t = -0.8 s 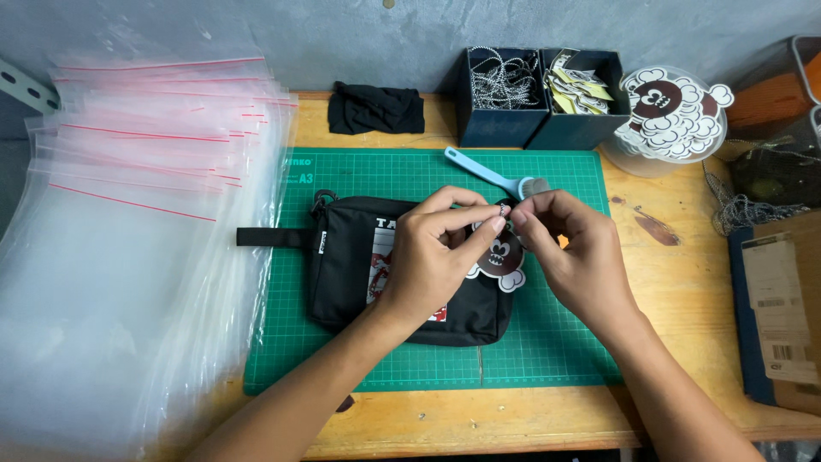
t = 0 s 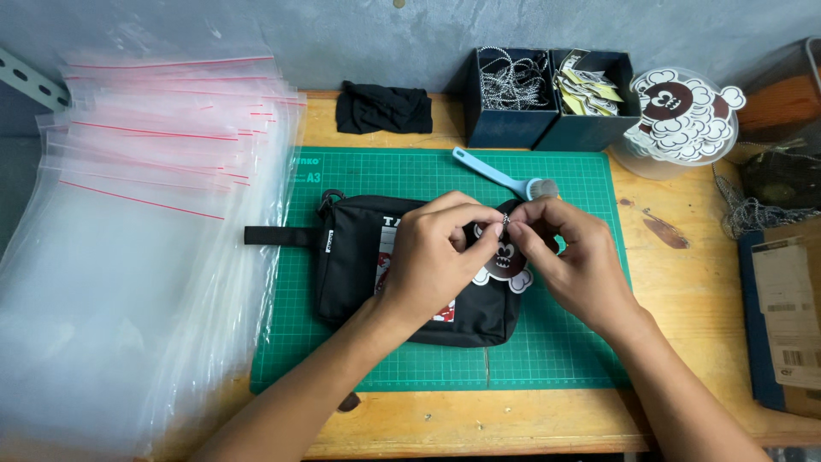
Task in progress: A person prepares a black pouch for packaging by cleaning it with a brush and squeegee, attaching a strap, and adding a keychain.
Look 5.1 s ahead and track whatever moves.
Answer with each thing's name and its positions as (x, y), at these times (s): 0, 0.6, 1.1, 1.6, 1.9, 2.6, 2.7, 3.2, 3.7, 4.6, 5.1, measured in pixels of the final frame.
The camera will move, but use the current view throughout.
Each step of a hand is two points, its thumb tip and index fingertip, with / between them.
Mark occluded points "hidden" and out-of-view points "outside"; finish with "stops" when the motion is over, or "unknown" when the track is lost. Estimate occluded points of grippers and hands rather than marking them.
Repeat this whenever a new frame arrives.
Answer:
black pouch with red print: (418, 271) (418, 271) (418, 271) (418, 271) (418, 271) (418, 271) (418, 271) (418, 271) (411, 278) (397, 294) (430, 299)
skull and crossbones keychain tag: (504, 257) (500, 256) (499, 258) (495, 257) (493, 261) (506, 269) (506, 269) (491, 263) (488, 270) (510, 321) (510, 321)
left hand: (496, 223)/(503, 218) (491, 223)/(505, 219) (491, 228)/(492, 238) (488, 236)/(483, 237) (490, 231)/(485, 231) (493, 234)/(495, 214) (490, 232)/(496, 219) (485, 203)/(493, 199) (471, 205)/(464, 221) (362, 215)/(364, 202) (390, 225)/(395, 238)
right hand: (514, 227)/(510, 228) (519, 221)/(511, 228) (511, 230)/(507, 231) (506, 228)/(508, 232) (505, 230)/(503, 229) (507, 224)/(505, 225) (509, 222)/(504, 220) (496, 236)/(498, 212) (505, 243)/(496, 231) (469, 234)/(474, 229) (514, 233)/(490, 206)

